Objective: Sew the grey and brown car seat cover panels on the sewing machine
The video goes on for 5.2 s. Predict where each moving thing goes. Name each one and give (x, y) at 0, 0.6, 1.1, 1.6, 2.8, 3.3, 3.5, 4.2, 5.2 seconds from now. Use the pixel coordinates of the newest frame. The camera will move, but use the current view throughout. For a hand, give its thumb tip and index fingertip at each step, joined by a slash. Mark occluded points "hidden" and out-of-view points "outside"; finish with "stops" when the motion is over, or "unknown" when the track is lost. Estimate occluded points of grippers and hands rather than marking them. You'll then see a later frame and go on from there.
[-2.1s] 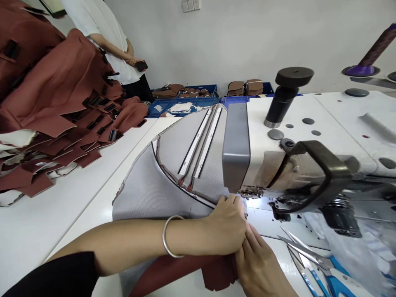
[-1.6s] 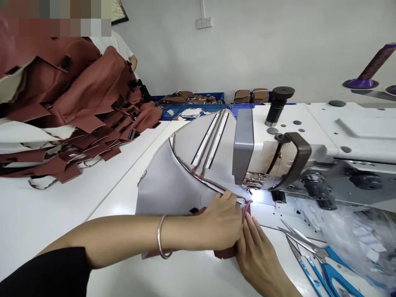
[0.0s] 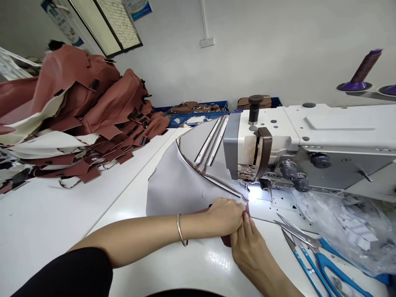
grey and brown car seat cover: (189, 181) (189, 177) (189, 174) (191, 173) (191, 170) (193, 168) (193, 168) (192, 169) (191, 179)
left hand: (239, 214)/(238, 215) (242, 208)/(239, 212) (240, 194)/(239, 198) (241, 198)/(240, 203) (241, 201)/(240, 201) (242, 198)/(241, 200) (241, 201)/(243, 201) (244, 200)/(243, 203) (243, 206)/(242, 200)
right hand: (238, 237)/(232, 220) (240, 229)/(233, 214) (240, 220)/(236, 210) (239, 221)/(233, 212) (241, 221)/(234, 212) (239, 216)/(234, 209) (239, 216)/(233, 207) (239, 213)/(233, 207) (230, 222)/(227, 212)

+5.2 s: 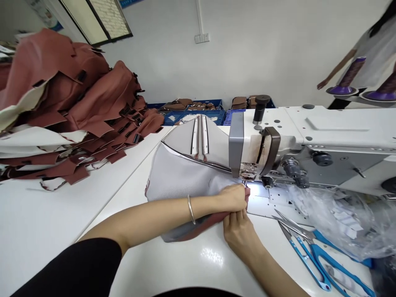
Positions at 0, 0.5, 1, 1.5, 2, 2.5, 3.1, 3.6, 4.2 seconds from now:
grey and brown car seat cover: (191, 177) (192, 177) (191, 175) (192, 176) (192, 173) (192, 171) stops
left hand: (243, 203)/(242, 197) (243, 205)/(240, 205) (241, 199)/(240, 199) (244, 203)/(240, 201) (243, 197)/(239, 198) (236, 201)/(241, 201) (243, 198)/(239, 198) (239, 200)/(239, 198) (240, 202)/(235, 203)
right hand: (231, 219)/(228, 210) (236, 222)/(228, 211) (235, 216)/(227, 206) (233, 216)/(227, 207) (235, 214)/(228, 213) (234, 211)/(229, 206) (234, 208)/(229, 202) (234, 219)/(229, 206) (238, 219)/(233, 211)

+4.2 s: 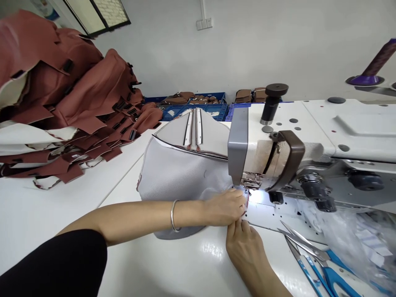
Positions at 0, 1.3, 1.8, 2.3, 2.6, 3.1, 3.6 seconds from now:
grey and brown car seat cover: (187, 172) (194, 168) (195, 166) (195, 164) (196, 164) (197, 165) (184, 171)
left hand: (241, 211)/(236, 212) (239, 202)/(236, 204) (239, 198)/(238, 202) (239, 194)/(238, 200) (240, 195)/(237, 200) (244, 202)/(240, 199) (213, 213)/(216, 213)
right hand: (239, 231)/(233, 221) (248, 220)/(241, 208) (250, 215)/(241, 201) (249, 214)/(242, 200) (250, 213)/(242, 200) (249, 211)/(243, 201) (253, 211)/(253, 202)

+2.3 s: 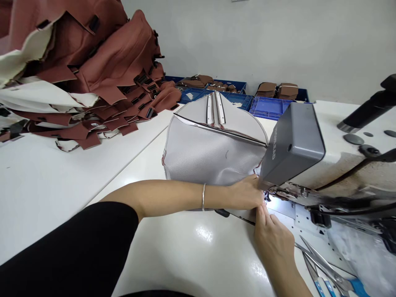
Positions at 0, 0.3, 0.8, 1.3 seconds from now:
grey and brown car seat cover: (213, 155) (215, 156) (215, 157) (201, 160)
left hand: (257, 196)/(254, 202) (257, 198)/(253, 202) (261, 205)/(257, 202) (227, 210)/(229, 210)
right hand: (266, 219)/(260, 203) (267, 219)/(260, 204) (267, 217)/(261, 204) (271, 218)/(273, 208)

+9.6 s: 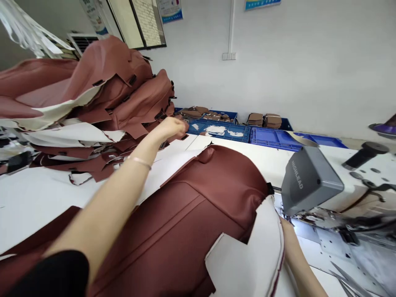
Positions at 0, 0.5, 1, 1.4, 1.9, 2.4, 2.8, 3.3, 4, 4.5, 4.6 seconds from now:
grey and brown car seat cover: (192, 227) (185, 229) (145, 144) (163, 203) (158, 254) (154, 271) (167, 271) (162, 253) (171, 242) (200, 210) (200, 209)
left hand: (192, 130)/(192, 129) (160, 196)/(158, 187) (162, 111)/(161, 93) (186, 249)/(205, 230) unknown

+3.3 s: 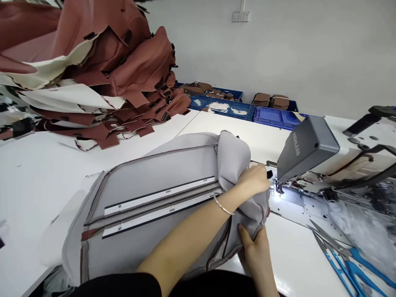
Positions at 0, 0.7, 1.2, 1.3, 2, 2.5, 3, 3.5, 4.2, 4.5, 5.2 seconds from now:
grey and brown car seat cover: (167, 205) (175, 197) (200, 175) (200, 174) (185, 187) (187, 186) (186, 187) (185, 186) (185, 186) (184, 186) (182, 189)
small white label: hidden hidden hidden hidden hidden hidden outside (305, 237) (293, 220) (294, 219) (285, 232)
left hand: (262, 181)/(263, 176) (277, 213)/(274, 200) (289, 210)/(285, 207) (287, 209)/(283, 206) (289, 212)/(282, 207) (289, 212)/(282, 206) (290, 213)/(282, 208) (290, 213)/(288, 208) (290, 227)/(289, 213) (284, 218)/(289, 211) (286, 218)/(288, 209)
right hand: (243, 223)/(252, 211) (271, 220)/(267, 223) (309, 234)/(298, 237) (369, 249)/(360, 249) outside/(373, 225) (382, 235)/(371, 231) outside (311, 231)/(301, 231) (289, 212)/(287, 220) (290, 212)/(290, 216) (297, 225)/(293, 234)

